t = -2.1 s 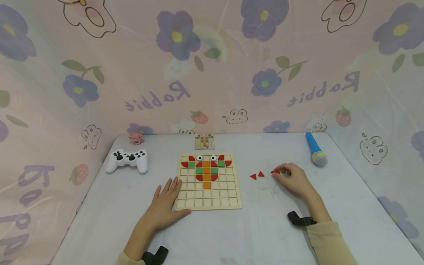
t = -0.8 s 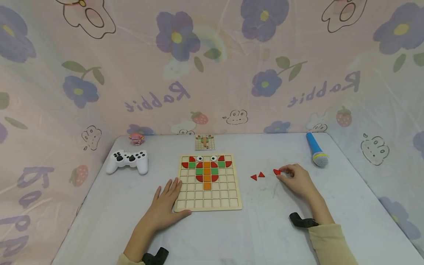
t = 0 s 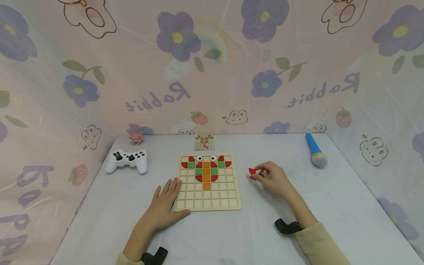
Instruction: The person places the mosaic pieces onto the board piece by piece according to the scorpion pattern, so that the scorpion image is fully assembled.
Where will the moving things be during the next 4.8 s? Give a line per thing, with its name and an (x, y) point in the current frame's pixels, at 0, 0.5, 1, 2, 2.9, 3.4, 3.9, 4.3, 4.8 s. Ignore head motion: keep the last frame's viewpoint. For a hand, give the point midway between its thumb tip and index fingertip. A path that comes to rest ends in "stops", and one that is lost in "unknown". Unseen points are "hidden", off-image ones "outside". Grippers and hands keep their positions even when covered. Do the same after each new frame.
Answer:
red quarter-circle mosaic piece: (252, 171) (218, 185) (207, 192) stops
right hand: (256, 175) (222, 188) (210, 197) (210, 197) (262, 172) (267, 173) (263, 176) stops

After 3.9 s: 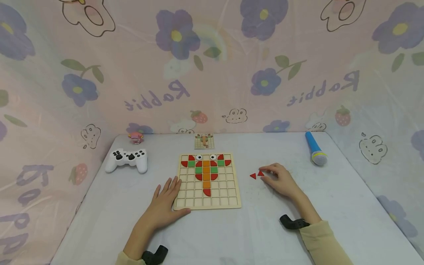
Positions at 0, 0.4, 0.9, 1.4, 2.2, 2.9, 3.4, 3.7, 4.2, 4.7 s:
red triangle mosaic piece: (260, 174) (260, 174) (261, 174) (255, 170) (215, 186) (214, 193) stops
right hand: (263, 174) (263, 175) (264, 175) (258, 172) (217, 188) (215, 195) (216, 195) (216, 194) (217, 193) (248, 175)

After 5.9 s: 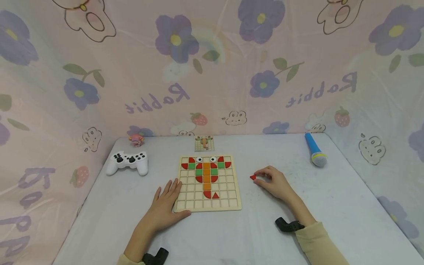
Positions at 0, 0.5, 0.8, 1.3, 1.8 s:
red triangle mosaic piece: (253, 177) (237, 183) (222, 200) (216, 203) (214, 204)
right hand: (257, 179) (240, 186) (226, 203) (218, 207) (219, 207)

